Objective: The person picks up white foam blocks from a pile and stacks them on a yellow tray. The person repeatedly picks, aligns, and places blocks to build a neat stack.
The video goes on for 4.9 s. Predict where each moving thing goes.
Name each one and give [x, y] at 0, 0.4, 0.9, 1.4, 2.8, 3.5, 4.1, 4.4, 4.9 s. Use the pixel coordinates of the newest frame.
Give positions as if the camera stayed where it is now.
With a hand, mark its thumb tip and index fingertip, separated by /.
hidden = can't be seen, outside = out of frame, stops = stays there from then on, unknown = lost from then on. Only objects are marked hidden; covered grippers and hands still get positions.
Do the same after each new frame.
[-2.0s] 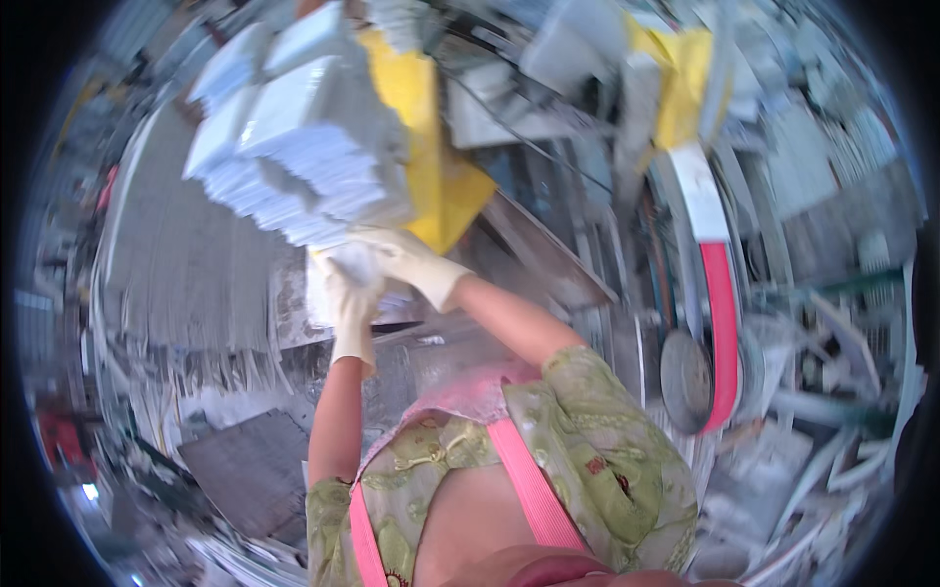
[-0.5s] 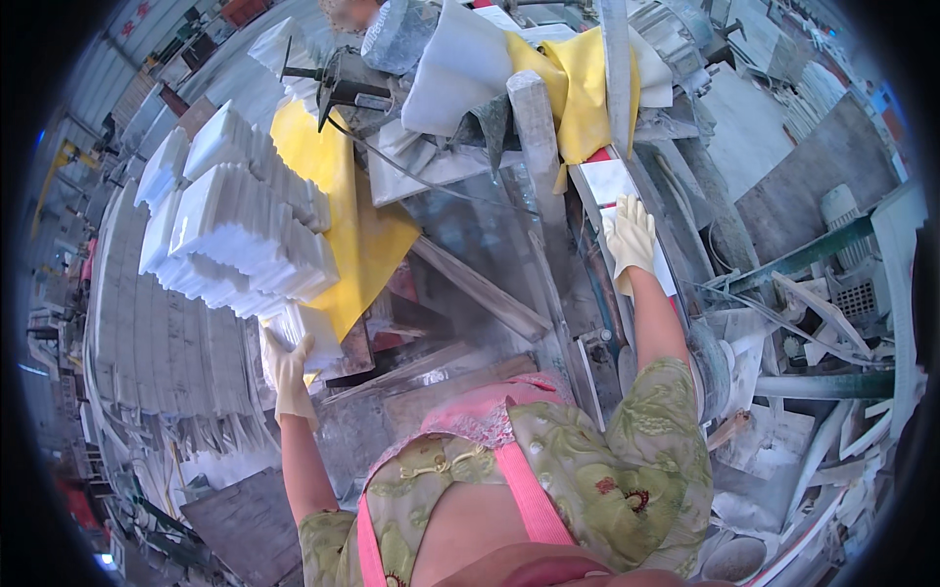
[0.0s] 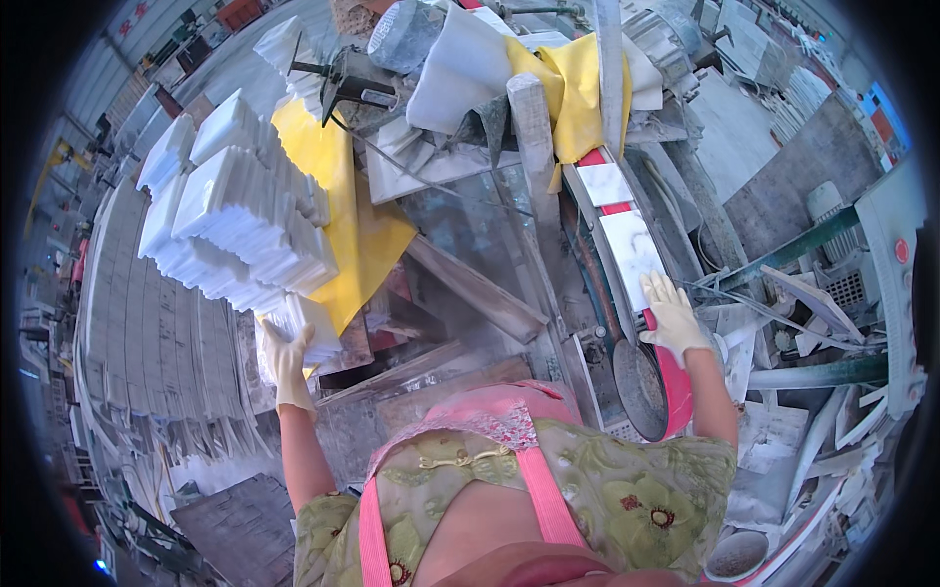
few white square tiles: [636, 261] [646, 272] [630, 248] [568, 223] hidden hidden hidden hidden hidden
left hand: [308, 327]/[267, 318] [304, 323]/[263, 312] [305, 321]/[267, 312] [316, 317]/[274, 303] [330, 336]/[270, 326] [333, 334]/[271, 324] [331, 328]/[273, 320] stops
right hand: [650, 325]/[647, 278] [646, 292]/[653, 258] [631, 257]/[628, 220] [572, 209]/[573, 214] [342, 310]/[332, 310] [337, 316]/[328, 313] [342, 312]/[323, 301] [348, 318]/[328, 298] [336, 320]/[324, 297]

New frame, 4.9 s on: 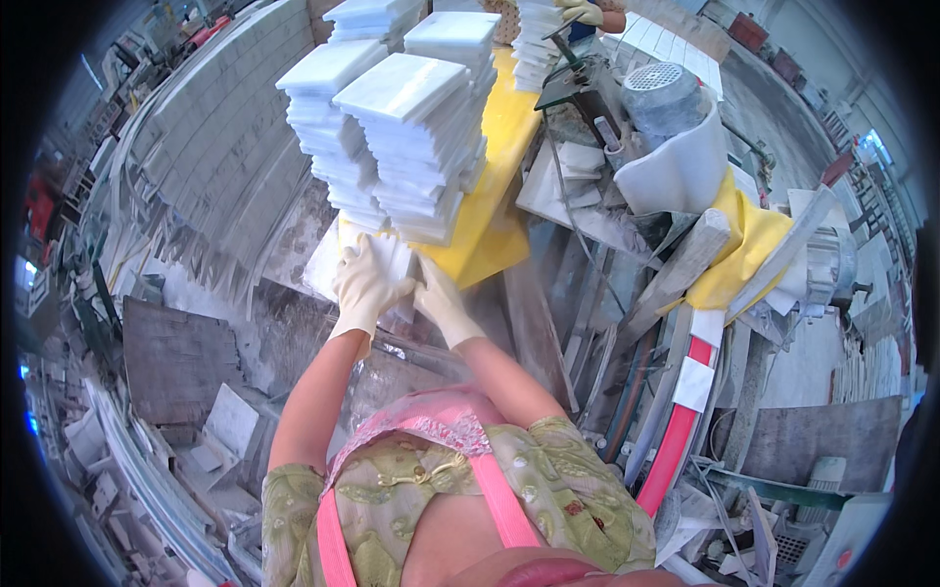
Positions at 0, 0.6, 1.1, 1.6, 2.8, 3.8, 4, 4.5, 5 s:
small bundle of white square tiles: hidden hidden hidden [404, 268] [483, 7] [474, 29] [463, 25] stops
left hand: [410, 284]/[357, 233] [412, 277]/[352, 237] [398, 274]/[360, 236] [391, 268]/[366, 228] [420, 271]/[380, 233] [414, 280]/[380, 240] [413, 278]/[380, 237] [412, 272]/[369, 222] [402, 275]/[362, 225]
right hand: [412, 277]/[415, 248] [410, 318]/[429, 252] [398, 320]/[416, 238] [383, 305]/[415, 227] [467, 35]/outside [460, 45]/[475, 8] outside [500, 286]/[487, 289] [420, 274]/[415, 258]

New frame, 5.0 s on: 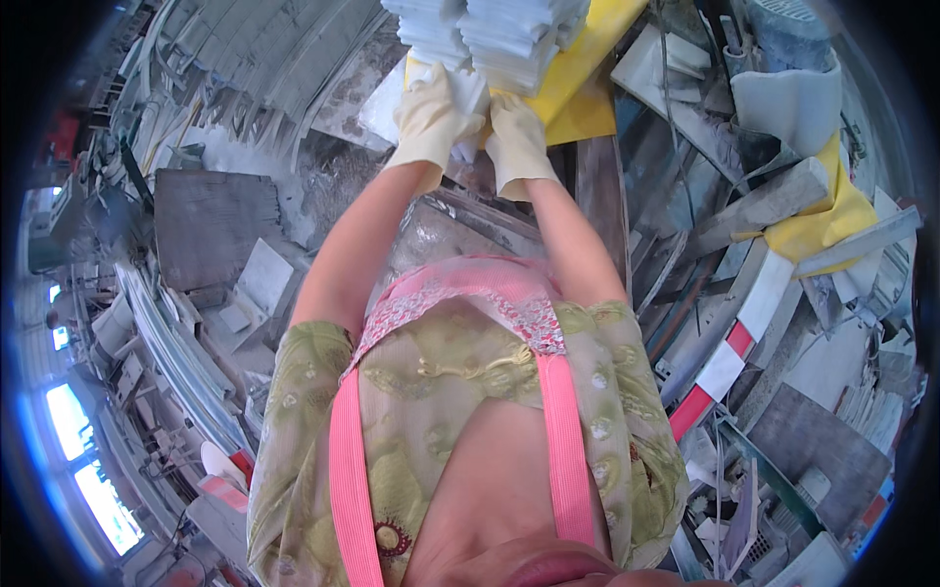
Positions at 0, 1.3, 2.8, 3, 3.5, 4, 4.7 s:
thick bundle of white square tiles: [458, 103] [452, 110] [374, 98] [276, 102] [166, 66] [187, 9] [195, 8]
left hand: [476, 122]/[435, 65] [414, 104]/[427, 85] [387, 135]/[372, 76] [281, 121]/[265, 90] [165, 82]/[158, 48] [175, 21]/outside [186, 18]/outside
right hand: [496, 124]/[492, 107] [482, 98]/[497, 81] [361, 79]/[376, 66] [318, 75]/[324, 65] [308, 89]/[312, 93] [309, 76]/[316, 81] [252, 24]/[267, 17]

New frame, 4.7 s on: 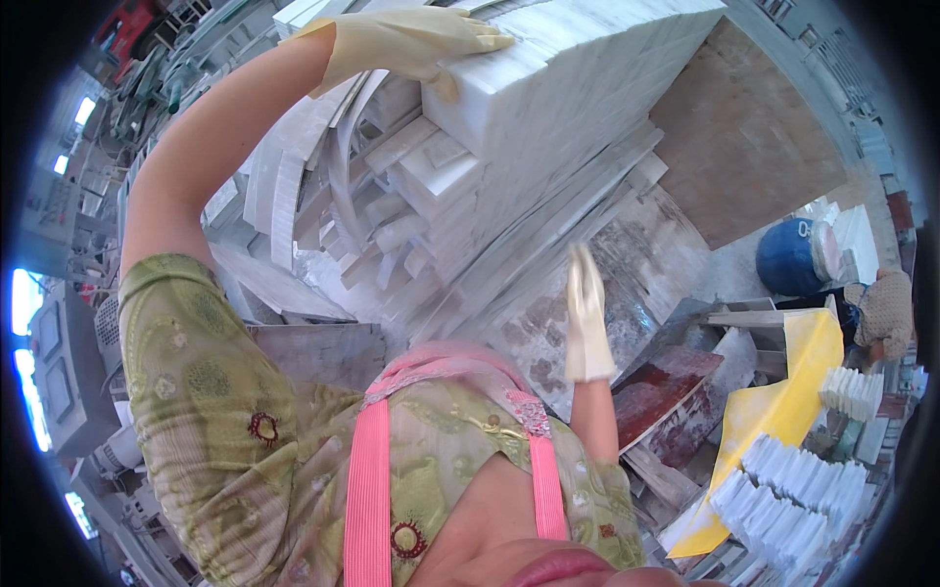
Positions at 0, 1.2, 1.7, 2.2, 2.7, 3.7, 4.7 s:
thick bundle of white square tiles: [477, 91] [463, 88] [485, 74] [497, 91] [516, 66] hidden [467, 62]
thin stack of glossy white tiles: hidden hidden hidden hidden hidden [550, 66] [459, 130]
left hand: [441, 92]/[511, 37] [432, 147]/[413, 91] [472, 80]/[455, 49] [478, 70]/[472, 50] [487, 40]/[488, 35] [547, 18]/outside [381, 196]/[402, 182]
right hand: [573, 267]/[580, 244] [482, 90]/[507, 58] [491, 104]/[520, 67] [491, 133]/[526, 125] [503, 108]/[534, 104] [522, 87]/[539, 65] [477, 134]/[467, 149]

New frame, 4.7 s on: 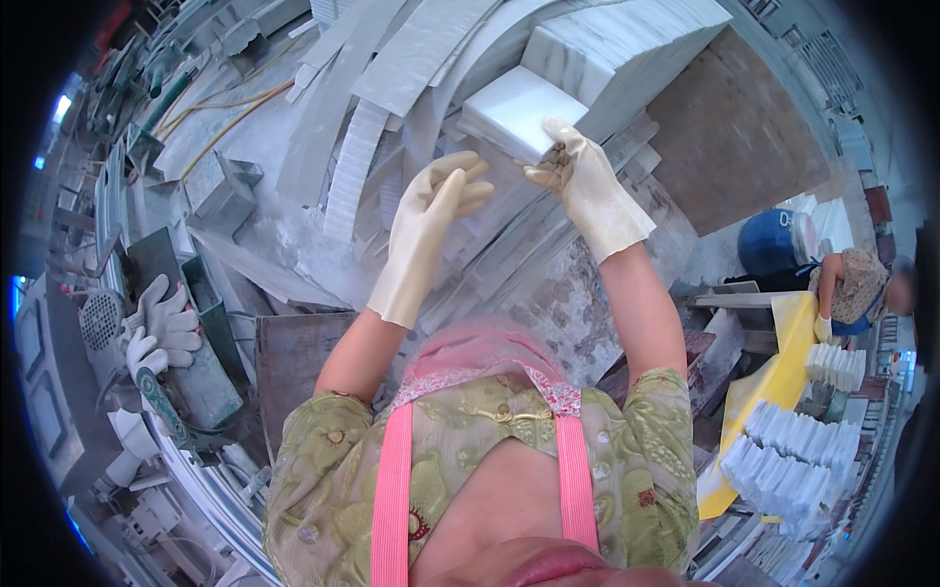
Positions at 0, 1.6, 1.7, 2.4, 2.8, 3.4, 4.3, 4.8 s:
left hand: [460, 168]/[468, 157] [491, 139]/[499, 160] [491, 139]/[499, 160] [488, 139]/[496, 158] [489, 127]/[502, 145] [463, 156]/[467, 157] [498, 133]/[486, 137] [487, 144]/[478, 135]
right hand: [551, 117]/[531, 131] [597, 100]/[570, 55] [596, 100]/[570, 56] [586, 119]/[586, 86] [558, 98]/[551, 73] [507, 160]/[530, 189] [656, 143]/[649, 127] [638, 122]/[637, 111]

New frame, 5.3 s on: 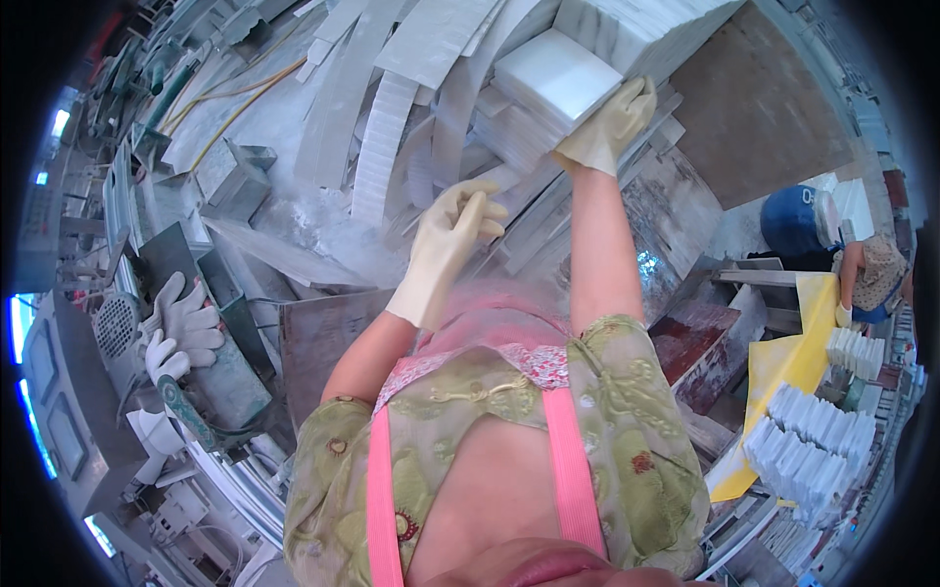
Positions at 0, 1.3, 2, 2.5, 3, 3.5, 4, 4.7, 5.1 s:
few white square tiles: hidden hidden [699, 579] [694, 577] [708, 561] [728, 560] [747, 531] [764, 524] [764, 523]
left hand: [478, 194]/[490, 188] [668, 336]/[677, 319] [687, 545]/[685, 545] [718, 542]/[713, 541] [721, 555]/[716, 552] [737, 556]/[726, 553] [746, 533]/[746, 523] [757, 540]/[764, 525] [753, 537]/[760, 523]
right hand: [641, 81]/[636, 70] [623, 411]/[621, 399] [669, 575]/outside [685, 570]/[694, 577] [696, 557]/[712, 561] [712, 559]/[738, 557] [731, 530]/[763, 523] [746, 517]/[780, 515] [752, 518]/[783, 519]

